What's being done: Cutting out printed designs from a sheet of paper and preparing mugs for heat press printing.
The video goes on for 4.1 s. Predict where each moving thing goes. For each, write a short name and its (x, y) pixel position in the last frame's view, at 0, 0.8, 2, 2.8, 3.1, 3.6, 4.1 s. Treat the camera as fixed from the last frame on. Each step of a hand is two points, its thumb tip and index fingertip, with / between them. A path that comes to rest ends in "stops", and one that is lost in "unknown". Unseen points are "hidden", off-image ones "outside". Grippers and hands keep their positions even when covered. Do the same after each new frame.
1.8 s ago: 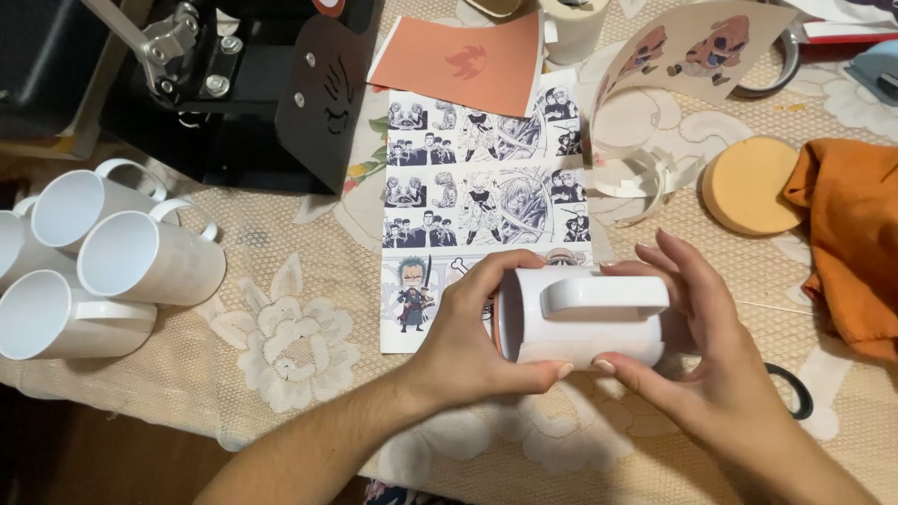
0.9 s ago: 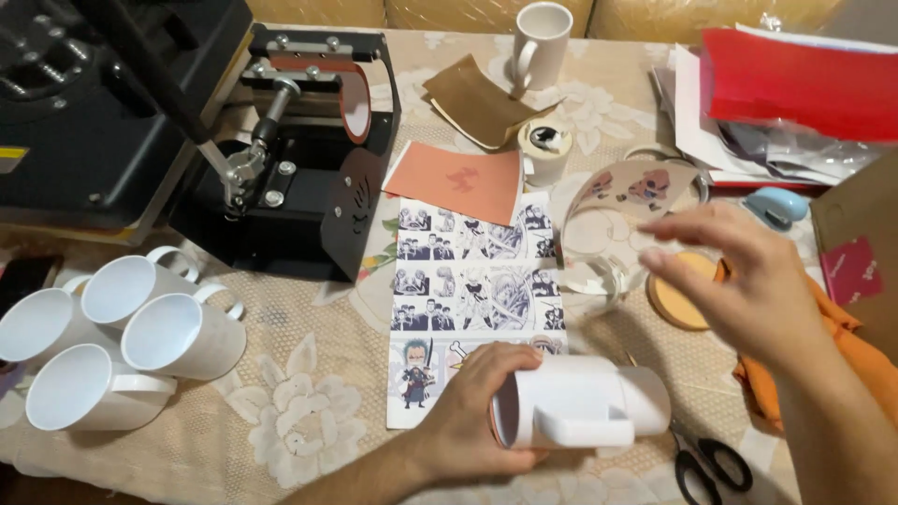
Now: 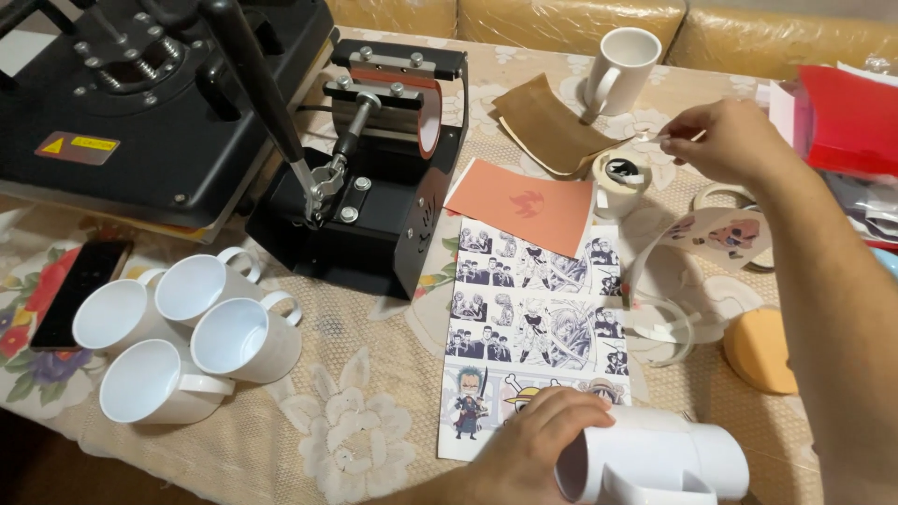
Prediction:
white mug wrapped in transfer paper: (638, 457) (673, 460) (664, 453) (665, 464) (644, 440) (624, 437) (586, 411)
small piece of tape: (643, 137) (666, 465) hidden hidden hidden hidden hidden
left hand: outside/(611, 419) (623, 495)/(636, 488) (609, 496)/(623, 463) (602, 495)/(615, 453) (595, 483)/(591, 412) (589, 450)/(556, 343) (603, 461)/(554, 345)
right hand: (664, 143)/(665, 141) (697, 491)/(681, 463) outside/(649, 448) outside/(683, 418) outside/(658, 455) (705, 435)/(687, 466) (642, 455)/(626, 457)

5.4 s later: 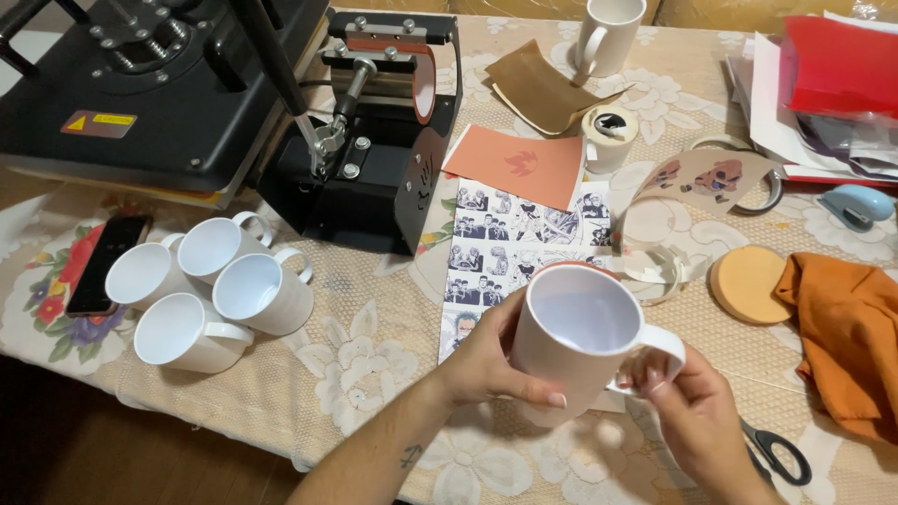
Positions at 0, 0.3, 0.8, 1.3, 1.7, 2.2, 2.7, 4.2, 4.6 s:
white mug wrapped in transfer paper: (578, 337) (582, 395) (433, 284) (356, 249) (325, 249) (313, 255) stops
salmon paper with red emblem: (516, 164) (516, 164) (516, 164) (516, 164) (516, 164) (516, 164) (516, 164) (512, 164) (704, 27)
manga and pirate print sheet: (505, 267) (505, 267) (505, 267) (505, 267) (505, 267) (505, 267) (533, 285) (549, 349) (558, 344)
black-handled scissors: (765, 446) (765, 446) (765, 446) (765, 446) (765, 446) (765, 446) (733, 411) (747, 433) (747, 433)
left hand: (556, 398)/(566, 288) (555, 436)/(575, 321) (411, 356)/(329, 291) (381, 365)/(341, 324) (383, 363)/(348, 323) (461, 381)/(458, 349) (563, 409)/(575, 358) (542, 466)/(552, 463) (543, 452)/(544, 439)
right hand: (644, 380)/(631, 377) (628, 421)/(655, 420) (501, 283)/(497, 312) (401, 244)/(407, 277) (372, 254)/(358, 274) (494, 350)/(495, 302) (711, 395)/(722, 384) (542, 193)/(546, 183) (770, 124)/(804, 68)

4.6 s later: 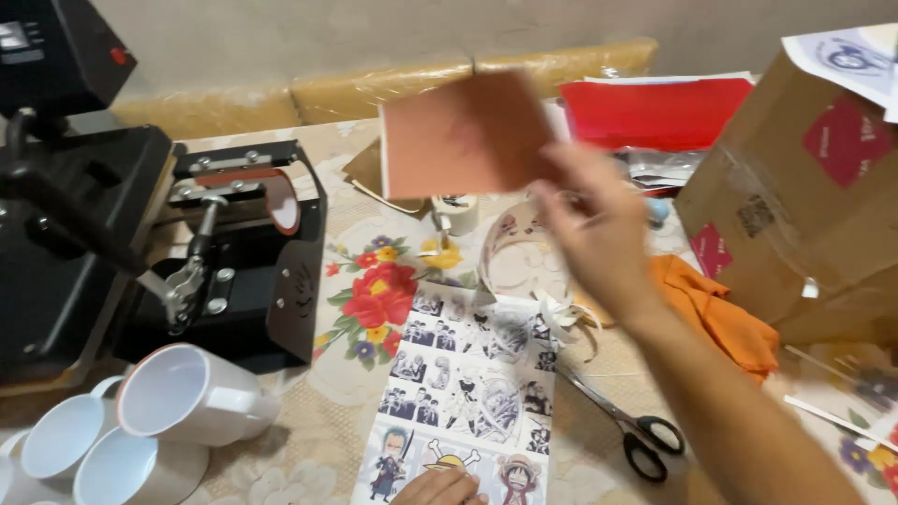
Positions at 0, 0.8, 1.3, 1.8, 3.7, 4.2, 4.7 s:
salmon paper with red emblem: (466, 136) (647, 87) (666, 105) stops
manga and pirate print sheet: (470, 400) (475, 386) (472, 391) (472, 401) outside stops
paper strip with pink cartoon characters: (516, 231) (516, 231) (516, 231) (528, 221) (495, 444) stops
navy evolution print sheet: hidden hidden hidden hidden outside outside (826, 147)
white strip with blue football designs: hidden hidden hidden hidden outside outside (641, 295)
left hand: outside/(485, 498) (471, 489)/(464, 473) (450, 479)/(456, 456) (449, 480)/(453, 458) (891, 36)/(838, 75) (816, 66)/(809, 71) (591, 407)/(583, 336)
right hand: (538, 191)/(542, 149) (632, 111)/(661, 111) (538, 340)/(555, 261) (555, 224)/(564, 172) unknown

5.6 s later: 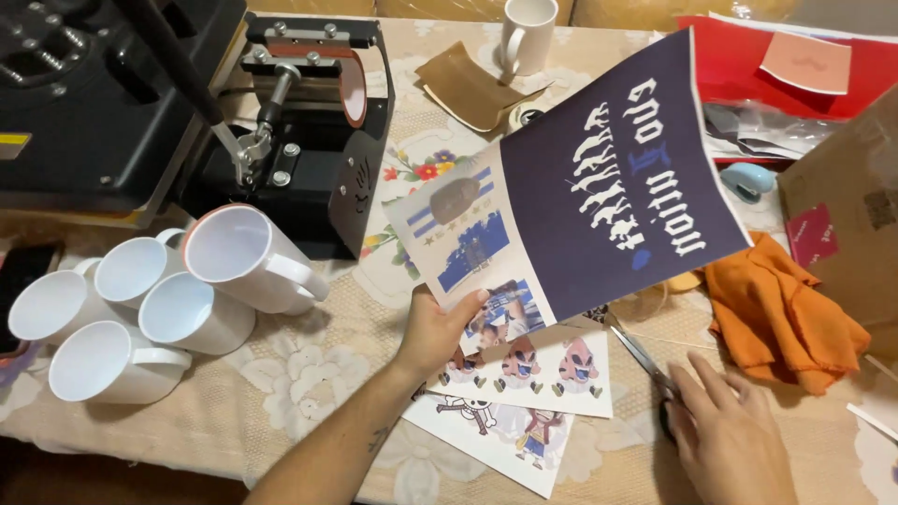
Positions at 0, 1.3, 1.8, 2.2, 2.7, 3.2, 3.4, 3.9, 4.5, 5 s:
black-handled scissors: (657, 376) (575, 395) (572, 385) (572, 387) (569, 384) (568, 377) (567, 375) (570, 381) (574, 381) (564, 383)
navy evolution print sheet: (617, 175) (637, 183) (640, 207) (641, 210) (643, 210) (643, 204) (643, 204) (663, 237) (665, 238) (623, 234)
white strip with blue football designs: (470, 252) (462, 255) (475, 259) (474, 262) (474, 261) (473, 261) (473, 260) (489, 275) (494, 282) (482, 286)
left hand: (485, 291)/(456, 309) (483, 305)/(481, 283) (489, 310)/(489, 281) (490, 311)/(489, 283) (492, 311)/(492, 284) (492, 309)/(493, 283) (492, 310)/(492, 282) (501, 324)/(502, 296) (508, 332)/(507, 300) (463, 286)/(402, 229)
right hand: (665, 404)/(669, 367) (544, 402)/(558, 398) (543, 408)/(558, 408) (544, 411)/(556, 406) (542, 410)/(557, 408) (544, 406)/(563, 414) (544, 406)/(563, 414) (548, 407)/(556, 407) (554, 410)/(556, 395) (550, 408)/(554, 416)

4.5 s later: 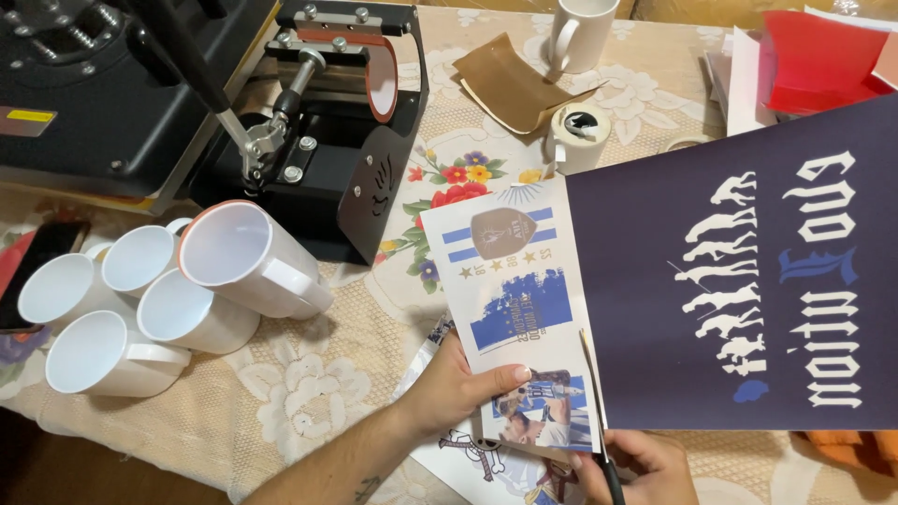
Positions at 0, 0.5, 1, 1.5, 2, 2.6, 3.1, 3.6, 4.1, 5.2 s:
navy evolution print sheet: (732, 288) (681, 278) (648, 300) (655, 291) (657, 308) (661, 306) (662, 307) (661, 306) (671, 306) (676, 306)
white strip with blue football designs: (516, 311) (502, 318) (510, 326) (517, 331) (526, 348) (528, 352) (527, 353) (528, 352) (541, 372) (543, 381)
left hand: (528, 373)/(530, 333) (481, 312)/(418, 243) (501, 326)/(480, 259) (512, 341)/(492, 264) (521, 362)/(505, 278) (521, 368)/(506, 283) (521, 366)/(502, 282) (524, 370)/(504, 284) (532, 384)/(518, 295) (535, 396)/(520, 304)
right hand: (573, 458)/(578, 441) (569, 456)/(574, 466) (576, 451)/(567, 457) (575, 459)/(556, 428) (587, 463)/(576, 411) (587, 465)/(585, 411) (583, 467)/(591, 418) (585, 466)/(577, 414) (588, 466)/(577, 407) (585, 452)/(568, 398)

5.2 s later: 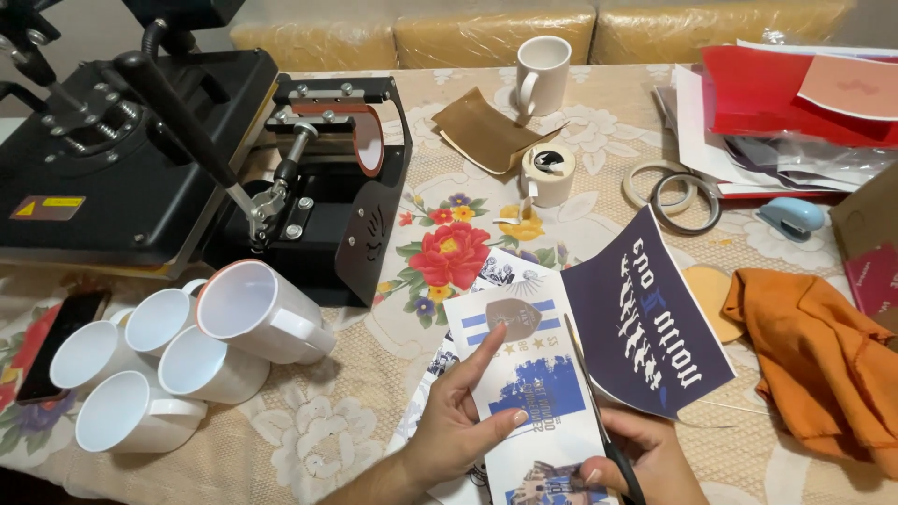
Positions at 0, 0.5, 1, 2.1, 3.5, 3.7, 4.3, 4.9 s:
black-handled scissors: (603, 428) (598, 410) (586, 386) (599, 437) outside stops
navy evolution print sheet: (645, 316) (645, 314) (638, 310) (640, 345) (640, 345) (637, 347) (675, 323) (598, 361)
white strip with blue football designs: (530, 396) (534, 394) (524, 386) (478, 356) (482, 359) (478, 360) (443, 360) (443, 360)
left hand: (523, 410)/(503, 326) (523, 414)/(503, 329) (520, 408)/(497, 325) (468, 356)/(443, 297) (546, 440)/(550, 394) (544, 441)/(550, 396) (560, 495)/(572, 397) (493, 348)/(499, 326)
right hand: (580, 462)/(563, 414) (573, 448)/(562, 403) (569, 435)/(563, 384) (601, 487)/(580, 450) (730, 447)/(745, 402) (723, 386)/(711, 392) (635, 443)/(611, 440) (714, 435)/(742, 379)

